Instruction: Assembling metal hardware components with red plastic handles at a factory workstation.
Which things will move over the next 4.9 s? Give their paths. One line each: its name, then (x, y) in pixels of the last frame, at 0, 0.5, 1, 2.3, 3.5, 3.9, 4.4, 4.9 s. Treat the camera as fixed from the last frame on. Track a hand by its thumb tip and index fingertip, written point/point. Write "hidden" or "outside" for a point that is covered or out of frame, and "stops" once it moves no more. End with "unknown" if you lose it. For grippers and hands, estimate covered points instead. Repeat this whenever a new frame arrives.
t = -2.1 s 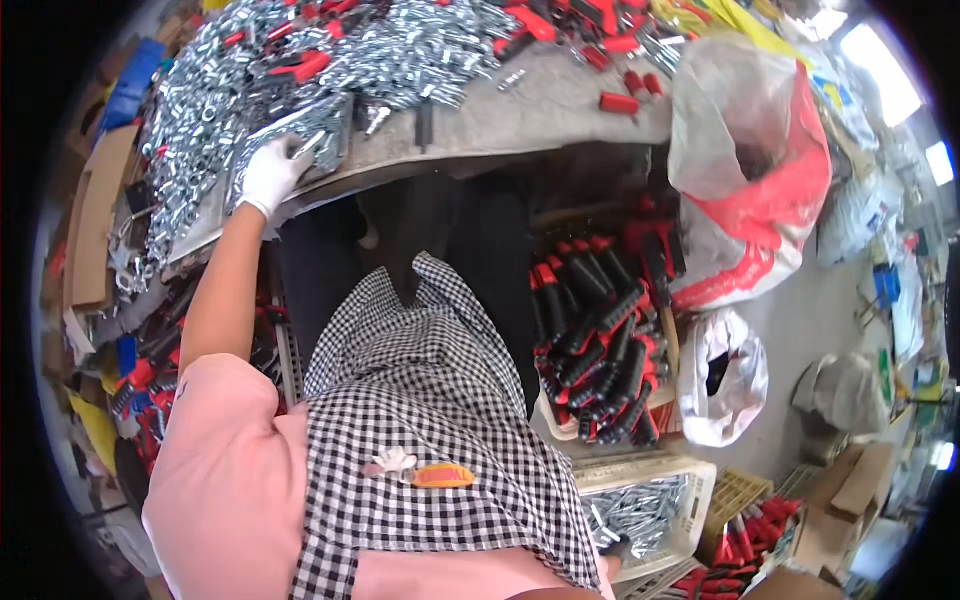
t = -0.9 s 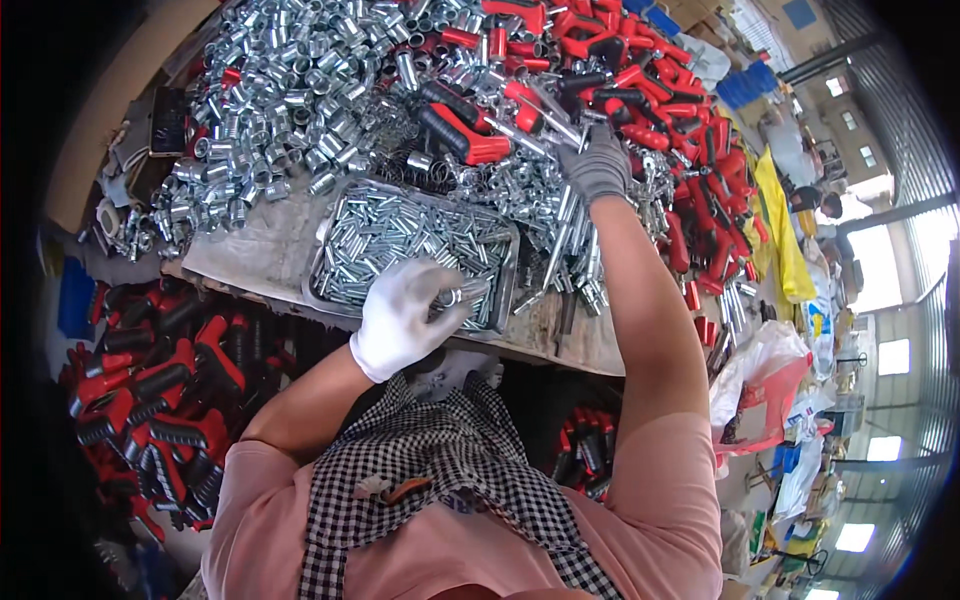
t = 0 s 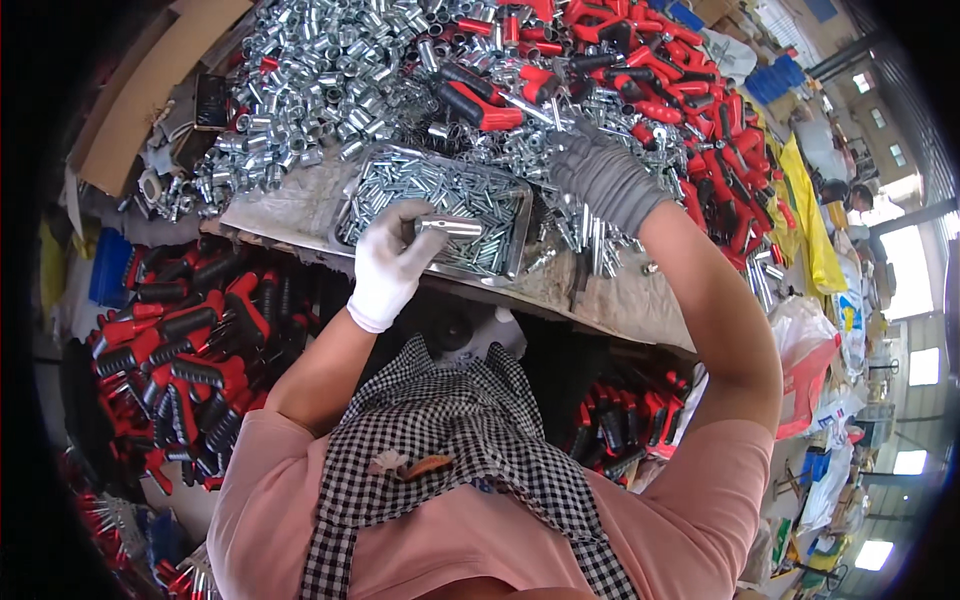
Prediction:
steel barrel tube: (449, 226) (466, 245) (458, 279) (497, 314) (536, 328) (578, 295) (601, 264) hidden
thin steel rod: hidden (563, 297) (509, 323) hidden hidden hidden hidden hidden
red and black pistol-grip handle: hidden hidden hidden hidden (744, 244) (744, 244) (744, 244) (730, 261)
left hand: (436, 236)/(430, 215) (434, 239)/(446, 223) (439, 276)/(447, 253) (396, 145)/(365, 138) (511, 338)/(516, 306) (567, 303)/(577, 265) (710, 244)/(710, 231) (711, 241)/(716, 246)
right hand: (568, 187)/(555, 175) (584, 285)/(550, 295) (524, 331)/(500, 323) (508, 357)/(516, 319) (525, 343)/(543, 303) (564, 311)/(575, 289) (595, 276)/(604, 258) (603, 270)/(605, 249)

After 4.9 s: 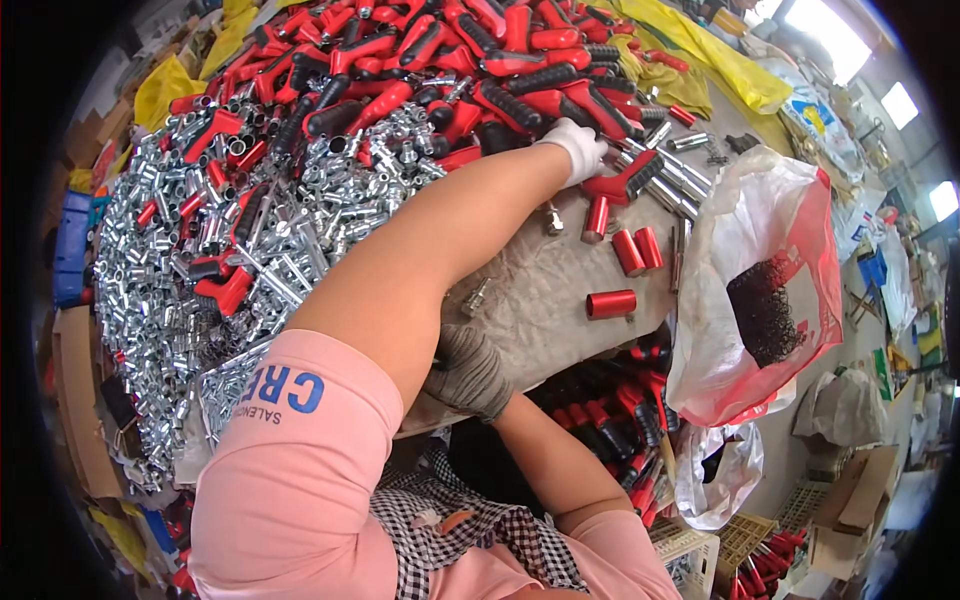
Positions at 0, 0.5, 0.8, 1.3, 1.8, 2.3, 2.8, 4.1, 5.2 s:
steel barrel tube: hidden hidden hidden hidden (425, 324) (430, 298) (356, 423) (357, 484) (342, 515)
shiny steel tube: hidden hidden hidden hidden (334, 190) (169, 342) (201, 397) stops
shiny steel tube: hidden hidden hidden hidden (360, 141) (167, 325) (160, 347) (172, 355) (172, 355)
left hand: (584, 175)/(598, 172) (600, 170)/(595, 154) (601, 158)/(606, 140) (603, 155)/(596, 145) (304, 150)/(312, 120) (149, 343)/(151, 343) (161, 384)/(158, 377) (312, 463)/(320, 457) (298, 517)/(304, 508)
right hand: (404, 366)/(401, 334) (408, 365)/(402, 332) (406, 365)/(398, 335) (405, 365)/(397, 326) (428, 351)/(429, 328) (445, 324)/(449, 301) (375, 446)/(375, 421) (370, 502)/(366, 473) (357, 528)/(354, 493)

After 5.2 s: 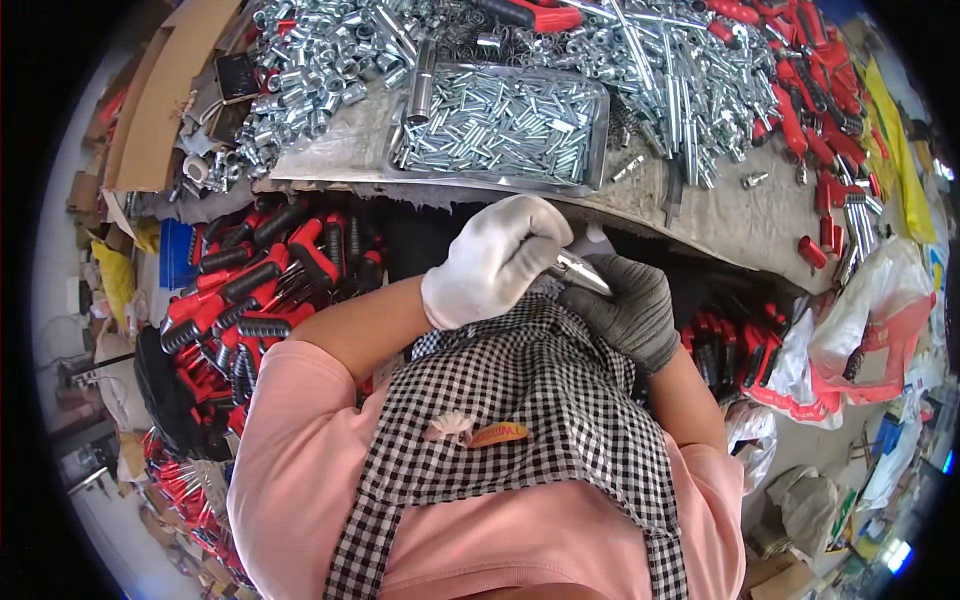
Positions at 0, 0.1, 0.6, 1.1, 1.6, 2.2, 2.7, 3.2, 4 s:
steel barrel tube: (579, 273) (574, 270) (571, 273) (556, 290) (555, 278) (559, 226) (565, 215) (565, 216) (568, 223)
red cylindrical sleeve: hidden hidden hidden hidden hidden hidden hidden (367, 19) (510, 145)
left hand: (558, 243)/(549, 242) (547, 225)/(544, 233) (546, 237)/(535, 240) (542, 308)/(540, 273) (534, 304)/(545, 251) (468, 78)/outside (291, 14)/(283, 20) (365, 10)/(371, 1) (503, 110)/(510, 128)
right hand: (562, 301)/(578, 262) (558, 302)/(582, 253) (562, 298)/(591, 252) (564, 314)/(581, 268) (582, 304)/(592, 250) (595, 275)/(596, 225) (596, 263)/(600, 215) (582, 285)/(586, 233) (590, 285)/(578, 244)

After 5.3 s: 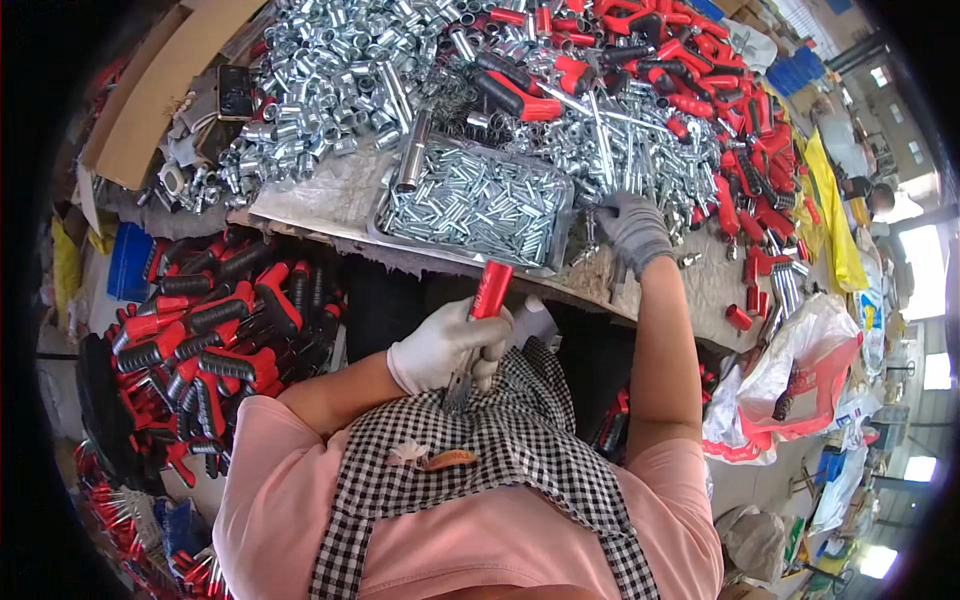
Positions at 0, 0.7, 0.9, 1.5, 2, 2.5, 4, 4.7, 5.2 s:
steel barrel tube: (466, 364) hidden hidden hidden hidden hidden (430, 311) (425, 306) (421, 302)
red cylindrical sleeve: (490, 289) (447, 262) (476, 280) (464, 248) (460, 247) (474, 267) (504, 340) (498, 373) (495, 335)
red and black pistol-grip handle: (570, 72) (570, 72) (570, 72) (570, 72) (592, 85) (685, 261) (567, 368) (568, 366) (546, 364)
left hand: (506, 330)/(509, 333) (458, 292)/(442, 278) (467, 299)/(459, 276) (461, 271)/(451, 250) (462, 264)/(455, 245) (458, 279)/(453, 261) (466, 327)/(464, 310) (467, 398)/(465, 378) (460, 316)/(455, 306)
right hand: (597, 210)/(606, 206) (561, 203)/(553, 188) (530, 260)/(517, 240) (517, 198)/(495, 136) (584, 89)/(602, 78) (716, 248)/(669, 214) (548, 394)/(538, 353) (543, 385)/(536, 357) (536, 377)/(522, 360)

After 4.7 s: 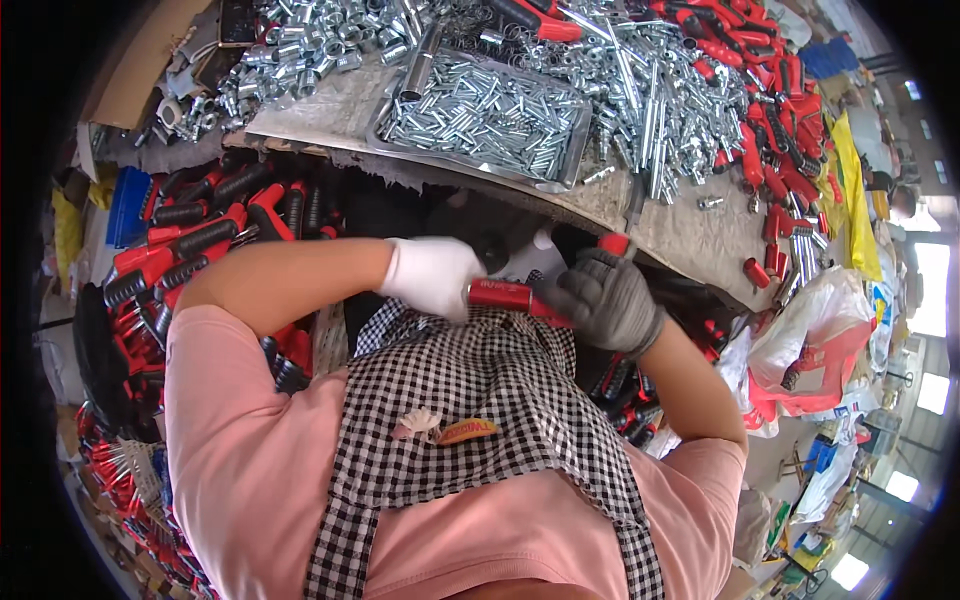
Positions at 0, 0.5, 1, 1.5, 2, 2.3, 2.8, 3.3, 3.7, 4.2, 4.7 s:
steel barrel tube: (425, 218) (422, 215) (424, 145) (436, 180) (474, 249) (468, 244) (424, 218) (416, 223) (421, 223) (462, 256) (479, 272)
red cylindrical sleeve: (499, 295) (500, 254) (485, 212) hidden hidden hidden hidden hidden hidden hidden hidden
red and black pistol-grip handle: (578, 295) (553, 292) (547, 264) (460, 286) (381, 308) hidden hidden hidden hidden hidden hidden
small steel nozzle fitting: hidden hidden hidden hidden (608, 164) (499, 235) (451, 197) (442, 200) (449, 200) (503, 237) (540, 249)
short steel collar: hidden hidden hidden hidden hidden hidden hidden hidden (417, 41) (478, 239) (502, 254)
left hand: (464, 321)/(463, 299) (463, 232)/(458, 222) (397, 94)/(439, 117) (446, 232)/(420, 229) (476, 278)/(493, 279) (498, 266)/(513, 227) (452, 232)/(456, 204) (437, 238)/(437, 213) (443, 243)/(444, 214) (483, 284)/(495, 238) (495, 302)/(487, 267)
right hand: (548, 312)/(543, 281) (542, 303)/(527, 284) (516, 270)/(526, 235) (490, 310)/(478, 226) (606, 167)/(607, 153) (505, 241)/(494, 217) (391, 113)/(373, 72) (364, 70)/(357, 54) (412, 46)/(418, 30) (489, 254)/(467, 216) (520, 274)/(500, 206)

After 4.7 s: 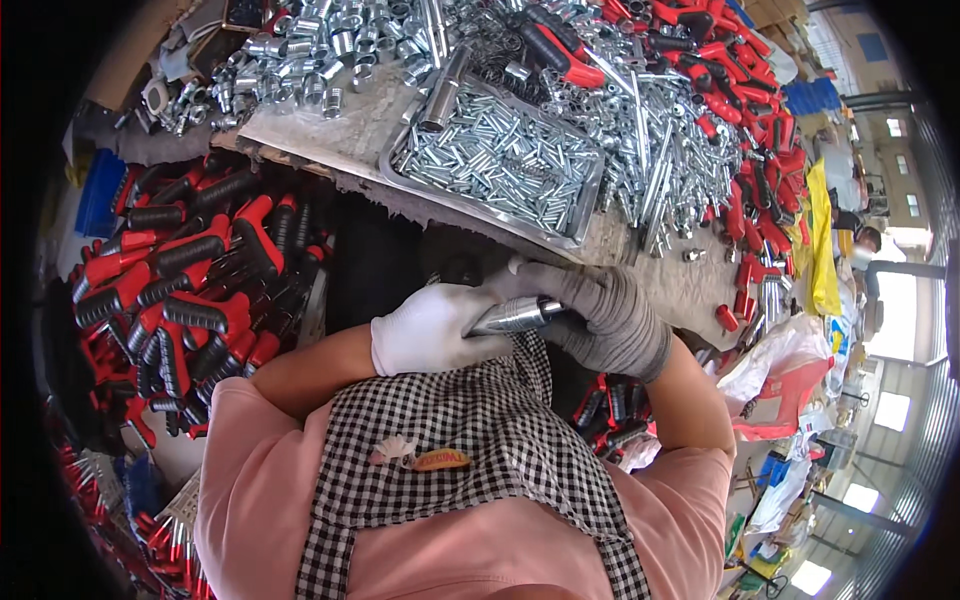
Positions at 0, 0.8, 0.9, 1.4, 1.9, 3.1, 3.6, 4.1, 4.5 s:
steel barrel tube: (486, 321) (493, 335) (491, 331) (495, 344) (490, 338) hidden (469, 299) hidden hidden
red and black pistol-grip handle: hidden hidden hidden hidden hidden hidden (556, 359) (520, 332) hidden
small steel nozzle fitting: (552, 307) (554, 324) (550, 317) (546, 328) (541, 339) (517, 275) (417, 261) hidden hidden
short steel collar: (521, 313) (526, 331) (521, 325) (522, 340) (521, 338) hidden (432, 271) hidden hidden
left hand: (502, 352)/(493, 316) (504, 362)/(504, 327) (502, 361)/(505, 321) (499, 372)/(499, 347) (506, 368)/(498, 329) (489, 321)/(489, 310) (456, 265)/(466, 278) (538, 223)/(547, 230) (530, 216)/(539, 223)
right hand: (535, 333)/(523, 268) (544, 351)/(538, 300) (550, 330)/(551, 278) (534, 348)/(533, 307) (533, 361)/(518, 321) (483, 282)/(479, 267) (553, 380)/(545, 335) (514, 330)/(509, 322) (518, 321)/(505, 317)

